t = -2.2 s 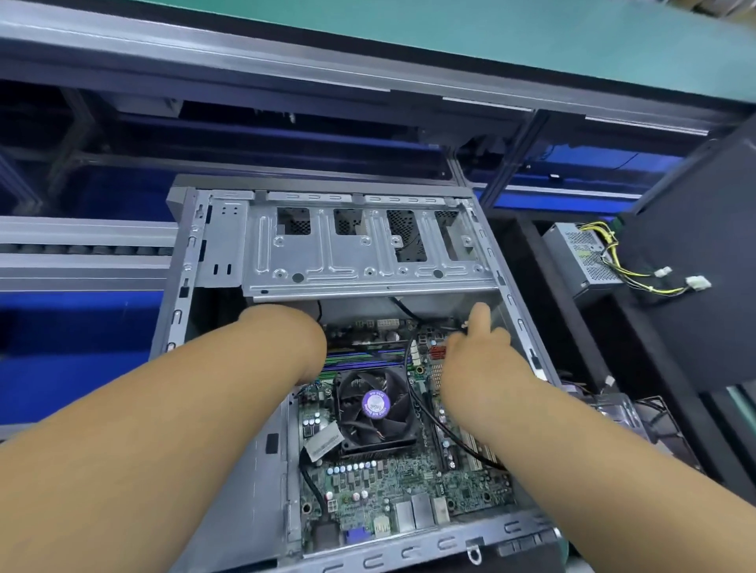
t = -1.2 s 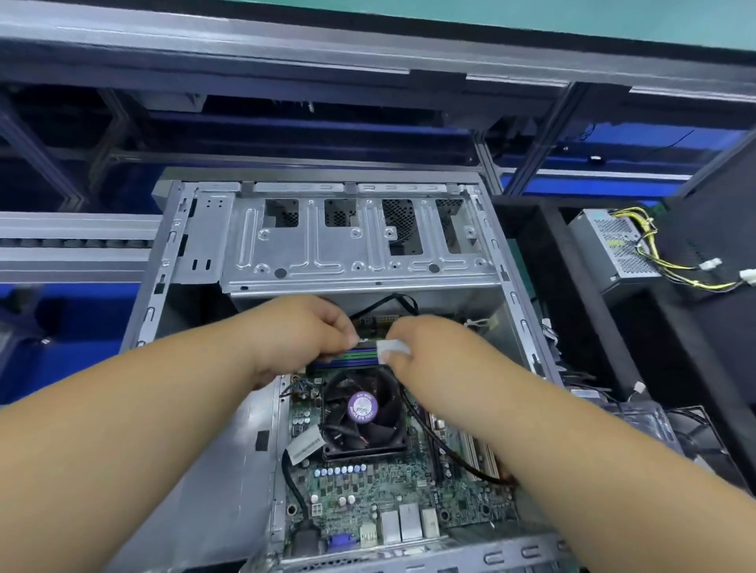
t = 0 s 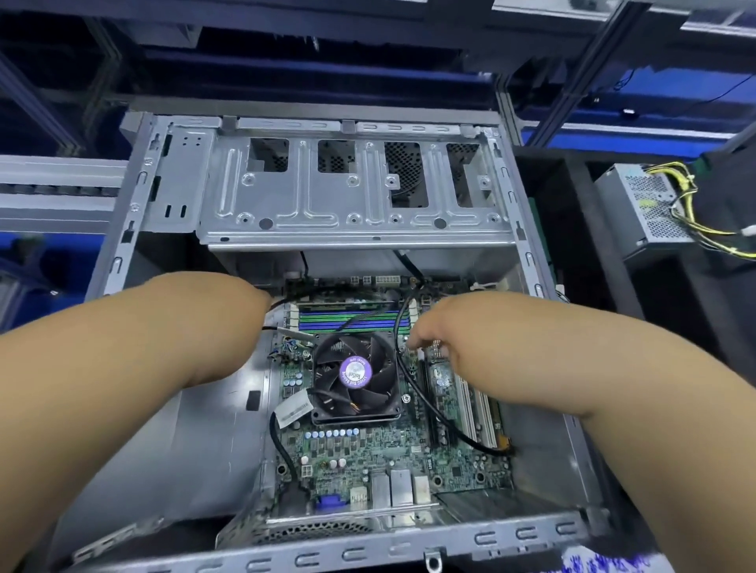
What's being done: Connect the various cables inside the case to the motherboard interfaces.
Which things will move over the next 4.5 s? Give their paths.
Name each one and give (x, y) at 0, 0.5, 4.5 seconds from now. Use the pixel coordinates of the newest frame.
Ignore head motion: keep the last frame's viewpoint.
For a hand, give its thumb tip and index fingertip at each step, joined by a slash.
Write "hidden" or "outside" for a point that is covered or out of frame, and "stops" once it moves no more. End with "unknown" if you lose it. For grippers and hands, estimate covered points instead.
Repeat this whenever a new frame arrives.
black cable with white label and plug: (350, 286) (360, 301) (331, 290)
right hand: (451, 340)/(400, 338) (446, 317)/(408, 332) (358, 294)/(404, 280)

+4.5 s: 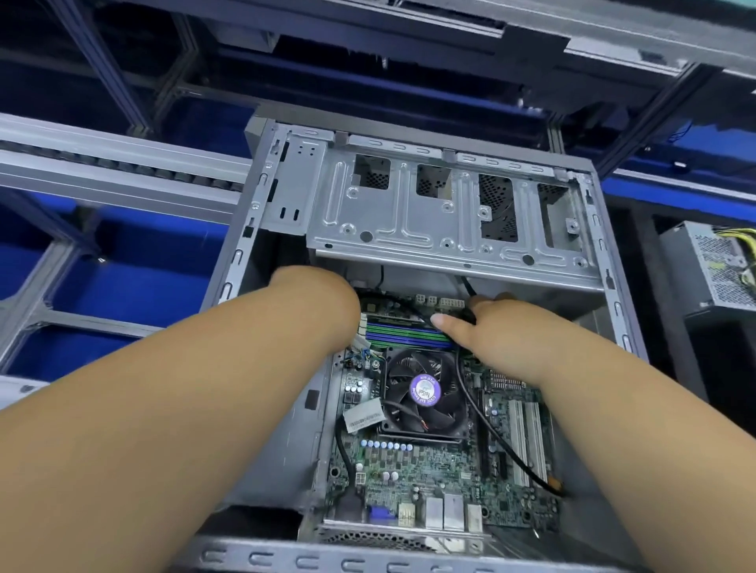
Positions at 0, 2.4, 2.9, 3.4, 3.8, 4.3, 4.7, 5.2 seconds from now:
black cable with white label and plug: (404, 305) (408, 317) (404, 328) (428, 330) (436, 316) (433, 332) (441, 346) (439, 344)
right hand: (432, 313)/(468, 305) (422, 330)/(426, 334) (432, 331)/(421, 336) (440, 334)/(434, 338) (446, 321)/(439, 321) (450, 332)/(438, 334) (471, 339)/(451, 347) (470, 333)/(444, 315)

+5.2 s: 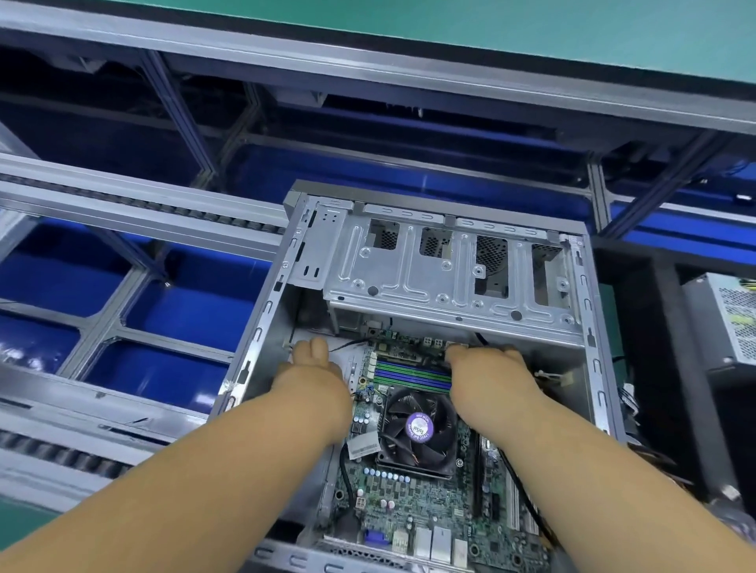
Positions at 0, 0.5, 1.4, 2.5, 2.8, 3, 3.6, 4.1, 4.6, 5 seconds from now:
black cable with white label and plug: (438, 385) (436, 384) (439, 389) (434, 367) (440, 365) (457, 364) (493, 370) (471, 395) (493, 365) (506, 374)
left hand: (314, 416)/(321, 360) (322, 388)/(342, 367) (345, 370)/(371, 332) (432, 390)/(443, 366) (439, 375)/(450, 350) (463, 384)/(471, 355) (462, 368)/(489, 358) (468, 395)/(454, 413) (481, 370)/(488, 364) (493, 385)/(492, 386)
right hand: (467, 377)/(445, 358) (472, 382)/(436, 364) (467, 392)/(439, 374) (452, 385)/(442, 355) (449, 386)/(437, 352) (452, 370)/(438, 371) (471, 374)/(462, 340) (464, 398)/(457, 381) (496, 407)/(495, 390) (630, 396)/(592, 375)

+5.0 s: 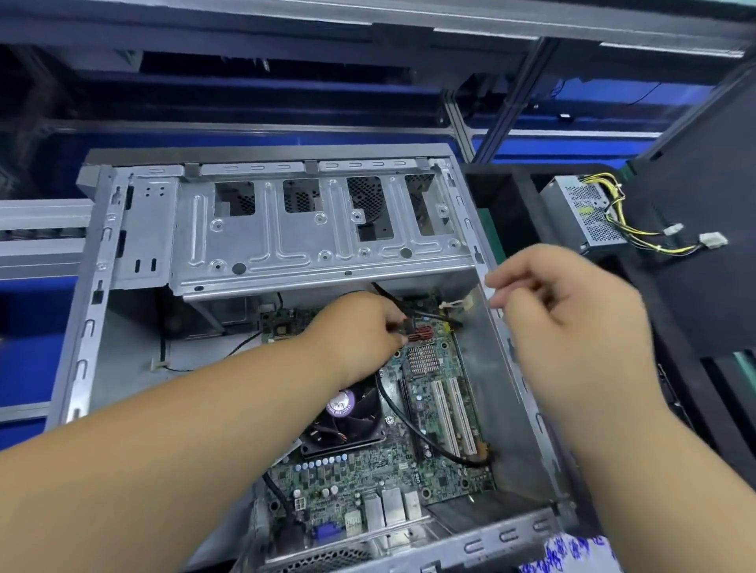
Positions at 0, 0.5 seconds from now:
black cable with white label and plug: (413, 315) (423, 300)
left hand: (404, 330)/(404, 332) (414, 307)/(408, 311)
right hand: (523, 298)/(486, 289) (539, 283)/(507, 258)

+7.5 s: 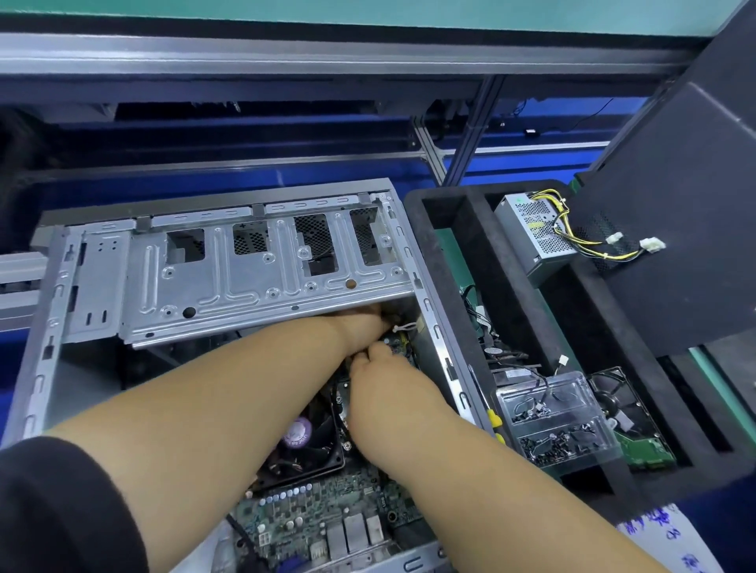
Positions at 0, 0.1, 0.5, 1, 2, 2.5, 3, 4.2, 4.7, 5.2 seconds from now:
black cable with white label and plug: hidden (378, 319) (336, 329) stops
yellow and black screwdriver: (495, 419) (495, 419) (495, 419) (495, 419) (495, 419) (495, 419) (495, 419) (420, 339) (378, 364) (378, 373)
right hand: (361, 398)/(358, 358) (365, 392)/(354, 356) (311, 475)/(297, 389) (313, 487)/(294, 392) (339, 456)/(342, 393) (349, 369)/(344, 361) (502, 436)/(505, 417) (457, 460)/(458, 454) (367, 437)/(376, 428) (365, 451)/(371, 436)

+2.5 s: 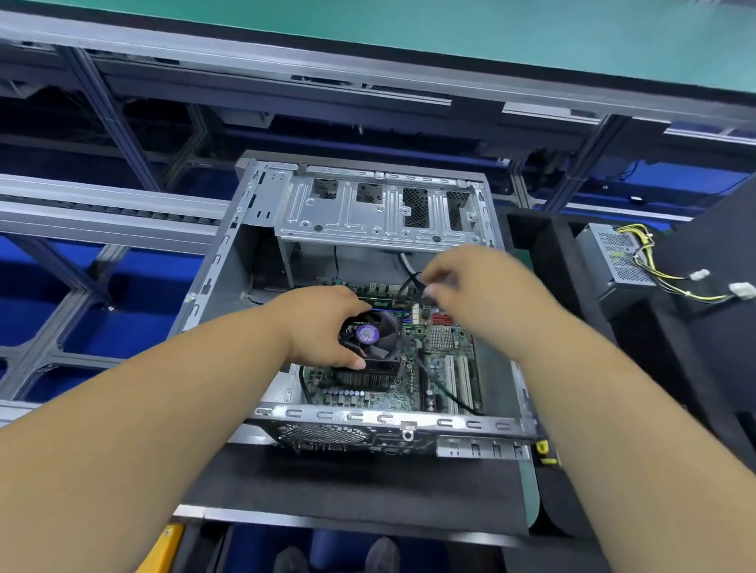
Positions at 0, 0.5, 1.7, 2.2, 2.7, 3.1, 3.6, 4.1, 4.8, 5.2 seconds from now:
yellow and black screwdriver: (542, 448) (542, 448) (480, 309) (436, 332) (434, 340) stops
left hand: (368, 361)/(374, 300) (364, 371)/(371, 305) (419, 321)/(411, 316) (392, 369)/(403, 300) (393, 375)/(403, 302) (392, 377)/(403, 309) stops
right hand: (423, 285)/(420, 281) (539, 414)/(546, 402) (501, 307)/(502, 304) (430, 321)/(439, 316) (425, 332)/(433, 322) (431, 326)/(420, 318) (413, 342)/(420, 320) (407, 317)/(442, 312) (407, 330)/(439, 319) (408, 308)/(428, 309)

